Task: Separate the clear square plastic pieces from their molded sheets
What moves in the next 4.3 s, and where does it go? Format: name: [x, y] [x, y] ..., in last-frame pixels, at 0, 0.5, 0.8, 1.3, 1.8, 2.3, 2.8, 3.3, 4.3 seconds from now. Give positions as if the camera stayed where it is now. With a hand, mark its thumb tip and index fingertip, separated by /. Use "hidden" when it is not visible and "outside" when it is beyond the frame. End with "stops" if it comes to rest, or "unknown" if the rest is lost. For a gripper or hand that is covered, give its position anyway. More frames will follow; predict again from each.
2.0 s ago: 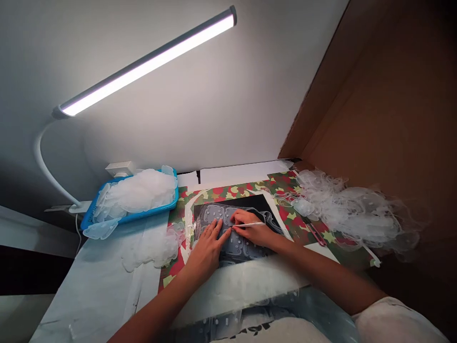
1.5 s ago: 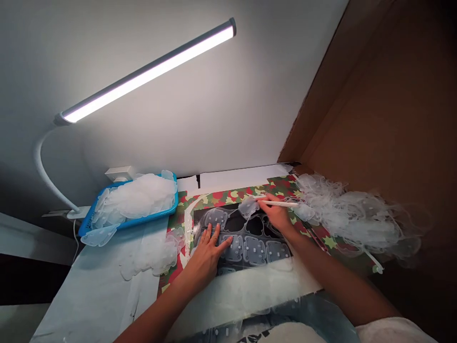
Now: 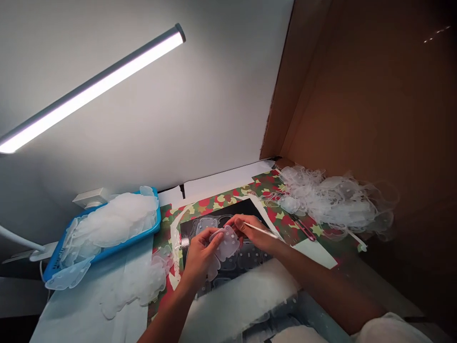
white craft knife: [260, 231] [260, 228] [262, 228] [263, 231] [264, 231] [264, 233] [251, 227] [222, 231] [242, 197]
clear molded plastic sheet: [237, 261] [237, 261] [237, 261] [237, 261] [237, 261] [237, 261] [237, 261] [225, 263] [234, 259]
clear square plastic piece: [227, 243] [230, 229] [229, 229] [229, 231] [229, 231] [230, 232] [183, 261] hidden hidden
clear square plastic piece: [204, 227] [204, 227] [204, 227] [204, 227] [204, 227] [204, 227] [204, 227] [204, 227] [218, 205]
small stack of clear plastic pieces: [212, 268] [209, 264] [209, 264] [209, 265] [208, 265] [209, 270] [183, 268] hidden hidden
left hand: [223, 234]/[225, 235] [216, 229]/[225, 231] [216, 231]/[225, 230] [216, 231]/[225, 230] [217, 232]/[224, 231] [218, 234]/[225, 235] [189, 245]/[182, 252] [193, 263]/[204, 243] [193, 265]/[204, 246]
right hand: [236, 219]/[226, 230] [236, 214]/[234, 220] [236, 214]/[234, 220] [237, 216]/[233, 221] [237, 216]/[233, 220] [237, 216]/[234, 222] [231, 218]/[224, 221] [209, 239]/[212, 242] [228, 197]/[228, 202]

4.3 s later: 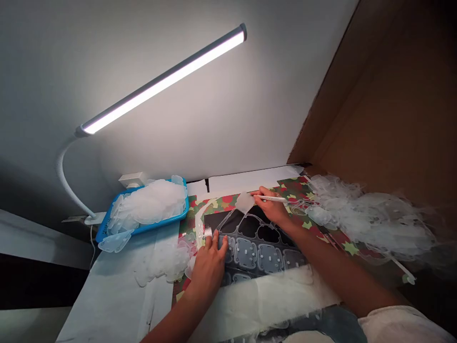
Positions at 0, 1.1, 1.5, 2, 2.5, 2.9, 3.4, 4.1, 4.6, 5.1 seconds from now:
white craft knife: [270, 198] [250, 204] [285, 214] [278, 246] [279, 231] [277, 233] [277, 248] [288, 227] [315, 226] [308, 235]
clear molded plastic sheet: [256, 258] [247, 259] [250, 261] [250, 261] [250, 261] [250, 261] [250, 261] [255, 264] [243, 249] [245, 248]
clear square plastic piece: [245, 202] [227, 235] [233, 237] [242, 235] [245, 228] [244, 230] hidden hidden hidden hidden
left hand: [214, 255]/[225, 239] [227, 233]/[227, 237] [230, 229]/[231, 232] [237, 233]/[238, 232] [230, 224]/[240, 230] [231, 225]/[241, 230] [198, 236]/[201, 230] [222, 216]/[223, 214] [279, 260]/[282, 240] [277, 259]/[282, 241]
right hand: [255, 196]/[255, 201] [241, 209]/[246, 212] [263, 202]/[252, 206] [251, 225]/[247, 228] [255, 216]/[249, 220] [254, 216]/[250, 222] [255, 232]/[248, 227] [274, 210]/[279, 217] [289, 221]/[280, 224] [287, 236]/[288, 240]

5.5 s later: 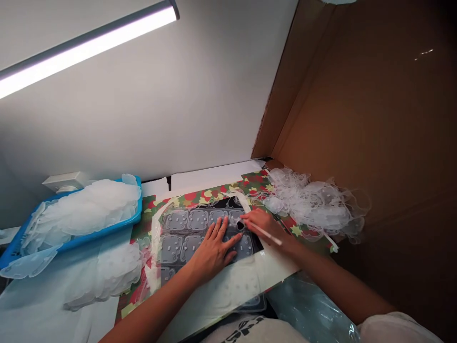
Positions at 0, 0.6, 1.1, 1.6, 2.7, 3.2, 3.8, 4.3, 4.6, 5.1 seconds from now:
white craft knife: [264, 233] [275, 202] [260, 197] [277, 231] [285, 238] [287, 273] [270, 287] [269, 288] [273, 289] [275, 290]
clear molded plastic sheet: [202, 245] [213, 243] [207, 239] [203, 243] stops
clear square plastic piece: [237, 218] [240, 217] [240, 216] [229, 230] [225, 227] [224, 226] [218, 230] stops
small pink-handled snips: [283, 229] [283, 229] [283, 229] [283, 229] [285, 217] [257, 224] [241, 232] stops
left hand: [233, 251]/[241, 235] [245, 211]/[241, 216] [237, 216]/[237, 222] [225, 225]/[222, 227] [231, 217]/[226, 223] [237, 224]/[233, 229] [236, 231]/[230, 235] [236, 231]/[230, 237] [239, 234]/[230, 240] [239, 235]/[232, 239]
right hand: [249, 219]/[245, 220] [252, 208]/[258, 213] [247, 201]/[254, 205] [253, 210]/[241, 216] [288, 223]/[279, 211] [257, 232]/[247, 217] [241, 242]/[234, 221] [242, 241]/[235, 222] stops

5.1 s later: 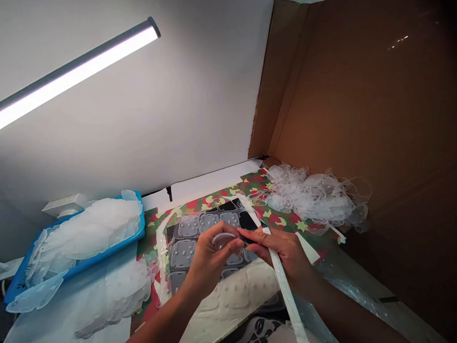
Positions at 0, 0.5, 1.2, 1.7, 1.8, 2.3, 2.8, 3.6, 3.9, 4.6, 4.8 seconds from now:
white craft knife: [287, 293] [296, 286] [294, 295] [291, 229] [293, 231] [285, 255] [279, 259] [249, 226] [246, 228] [264, 217] [256, 200]
clear molded plastic sheet: [207, 252] [207, 252] [207, 252] [207, 252] [207, 252] [207, 252] [207, 252] [215, 252] [214, 252] [219, 248] [220, 249]
clear square plastic piece: [224, 239] [224, 239] [226, 240] [237, 240] [236, 235] [235, 230] [232, 230] hidden hidden hidden hidden
small pink-handled snips: [248, 239] [254, 235] [251, 241] [286, 211] [288, 214] [292, 221] [297, 228] stops
left hand: [244, 241]/[238, 245] [244, 242]/[240, 246] [245, 243]/[241, 248] [220, 216]/[238, 216] [212, 211]/[234, 211] [196, 209]/[228, 205] [193, 209]/[226, 204] [219, 252]/[230, 236] [221, 254]/[231, 236] [217, 216]/[225, 221] [228, 218]/[227, 221]
right hand: [251, 247]/[240, 230] [256, 244]/[246, 229] [254, 250]/[242, 233] [283, 210]/[282, 205] [286, 211]/[286, 208] [269, 225]/[269, 230] [261, 228]/[265, 238] [233, 233]/[233, 234] [233, 232]/[230, 234] [240, 220]/[244, 224] [235, 211]/[242, 214]

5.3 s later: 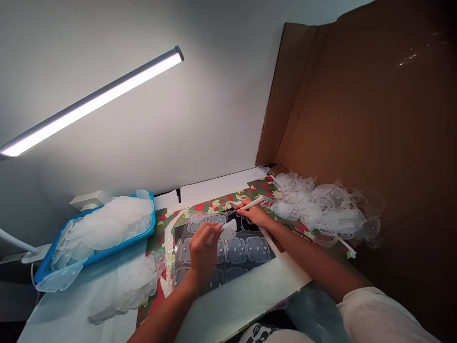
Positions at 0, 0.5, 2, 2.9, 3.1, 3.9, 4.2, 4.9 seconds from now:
white craft knife: [251, 205] [269, 227] [267, 229] [231, 227] [230, 228] [260, 195] [246, 222] [234, 202]
clear square plastic piece: [228, 230] [224, 238] [224, 243] hidden hidden hidden hidden hidden
clear square plastic piece: [214, 225] [214, 225] [214, 225] [214, 225] [214, 225] [231, 201] [210, 219] [209, 231]
left hand: [222, 228]/[223, 231] [217, 235]/[214, 237] [214, 234]/[215, 237] [202, 257]/[217, 238] [203, 256]/[215, 236] [199, 261]/[213, 238] [208, 220]/[214, 223] [206, 229]/[203, 236]
right hand: [237, 208]/[245, 212] [241, 231]/[247, 237] [240, 236]/[248, 241] [218, 234]/[224, 236] [217, 233]/[222, 236] [238, 195]/[246, 202] [224, 225]/[227, 230] [220, 211]/[229, 212]

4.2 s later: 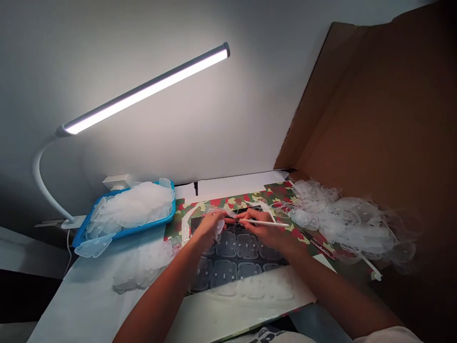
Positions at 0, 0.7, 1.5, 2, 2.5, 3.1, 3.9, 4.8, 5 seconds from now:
white craft knife: [266, 223] [252, 202] [223, 222] [226, 226] [251, 199] [234, 208] [239, 171] [291, 253] [290, 254]
clear molded plastic sheet: [236, 249] [236, 249] [228, 253] [229, 252] [235, 257] [235, 258] [235, 243] [228, 239] [228, 239]
clear square plastic piece: [228, 215] [226, 226] hidden hidden hidden hidden hidden hidden hidden
clear square plastic piece: [212, 218] [212, 218] [212, 218] [212, 218] [224, 205] [215, 233] [190, 254] hidden hidden
left hand: [224, 216]/[230, 219] [223, 224]/[220, 231] [201, 246]/[207, 230] [203, 245]/[207, 231] [204, 232]/[208, 228] [212, 230]/[213, 233] [198, 237]/[191, 248] [240, 266]/[263, 253] [240, 266]/[263, 253]
right hand: [242, 222]/[244, 228] [237, 209]/[245, 211] [210, 227]/[216, 230] [210, 230]/[213, 233] [233, 197]/[240, 204] [215, 217]/[224, 220] [224, 181]/[228, 183] [270, 251]/[273, 254] [272, 251]/[275, 256]

